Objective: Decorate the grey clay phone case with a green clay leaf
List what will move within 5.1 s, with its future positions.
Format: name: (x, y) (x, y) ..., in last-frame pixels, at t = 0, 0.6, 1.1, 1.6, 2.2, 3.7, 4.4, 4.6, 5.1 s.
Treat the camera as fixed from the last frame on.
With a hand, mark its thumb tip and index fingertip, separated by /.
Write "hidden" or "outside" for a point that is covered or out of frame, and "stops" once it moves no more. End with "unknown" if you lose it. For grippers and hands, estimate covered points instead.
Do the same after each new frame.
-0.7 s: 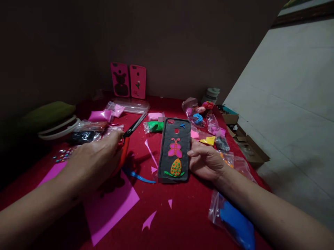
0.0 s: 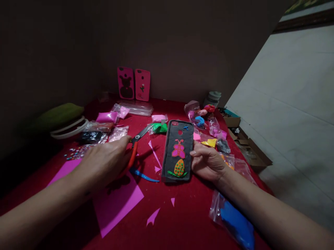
grey clay phone case with butterfly: (178, 151) (179, 151) (178, 150) (177, 150) (176, 155) (175, 159) (175, 161) (174, 160) (175, 154)
red-handled scissors: (134, 142) (129, 141) (132, 154) (130, 162) hidden hidden hidden hidden hidden
left hand: (128, 147)/(128, 143) (126, 145)/(124, 143) (126, 160)/(119, 165) (133, 151)/(131, 154) (164, 148)/(164, 151) (167, 154)/(163, 156) (166, 150)/(159, 158) (166, 148)/(158, 158) (162, 146)/(161, 153)
right hand: (190, 155)/(179, 135) (190, 155)/(179, 132) (190, 154)/(180, 136) (188, 153)/(178, 132) (186, 157)/(178, 140) (183, 153)/(174, 149) (186, 148)/(173, 146) (190, 143)/(181, 145) (185, 145)/(177, 143)

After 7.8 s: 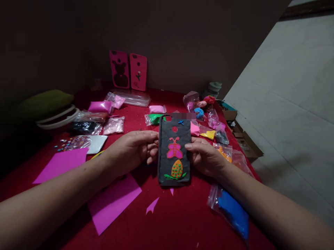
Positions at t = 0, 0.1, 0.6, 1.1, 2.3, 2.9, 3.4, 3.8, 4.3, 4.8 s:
grey clay phone case with butterfly: (174, 149) (175, 150) (176, 149) (173, 151) (159, 136) (161, 137) (163, 138) stops
left hand: (160, 136)/(164, 143) (160, 136)/(165, 144) (163, 140)/(162, 147) (162, 138)/(161, 147) (151, 126)/(151, 130) (153, 127)/(151, 133) (154, 129)/(154, 134) stops
right hand: (184, 147)/(173, 142) (183, 146)/(172, 140) (184, 148)/(174, 139) (180, 153)/(174, 142) (162, 142)/(160, 128) (162, 138)/(161, 131) (162, 138)/(163, 131) (163, 139)/(163, 132) (169, 135)/(166, 132) (168, 138)/(165, 132)

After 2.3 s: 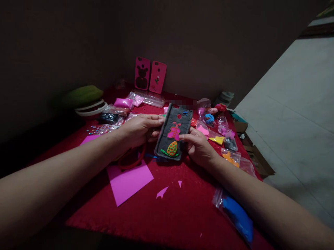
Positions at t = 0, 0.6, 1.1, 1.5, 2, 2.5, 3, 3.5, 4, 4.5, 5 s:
left hand: (168, 122)/(168, 125) (170, 123)/(168, 128) (171, 124)/(170, 129) (171, 125)/(171, 129) stops
right hand: (177, 137)/(175, 125) (177, 133)/(176, 127) (177, 133)/(178, 128) (178, 135)/(177, 129) (183, 131)/(180, 129) (182, 134)/(179, 129) (179, 132)/(179, 128) (178, 127)/(176, 127) (185, 136)/(186, 131) (186, 140)/(182, 129) (183, 139)/(182, 129)

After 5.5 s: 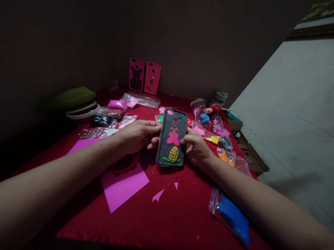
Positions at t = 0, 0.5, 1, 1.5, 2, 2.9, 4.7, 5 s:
right hand: (180, 142)/(175, 129) (179, 144)/(169, 129) (177, 144)/(170, 128) (179, 140)/(176, 130) (184, 126)/(171, 124) (187, 124)/(178, 124) unknown

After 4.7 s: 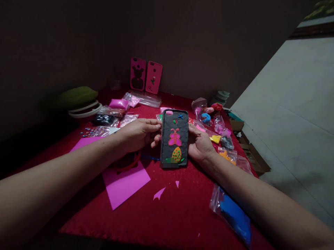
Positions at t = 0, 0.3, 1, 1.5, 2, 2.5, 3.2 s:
left hand: (164, 128)/(166, 131) (163, 128)/(166, 130) (165, 127)/(166, 129) (164, 126)/(166, 128) (165, 124)/(164, 128) (164, 119)/(166, 123) (164, 119)/(161, 125)

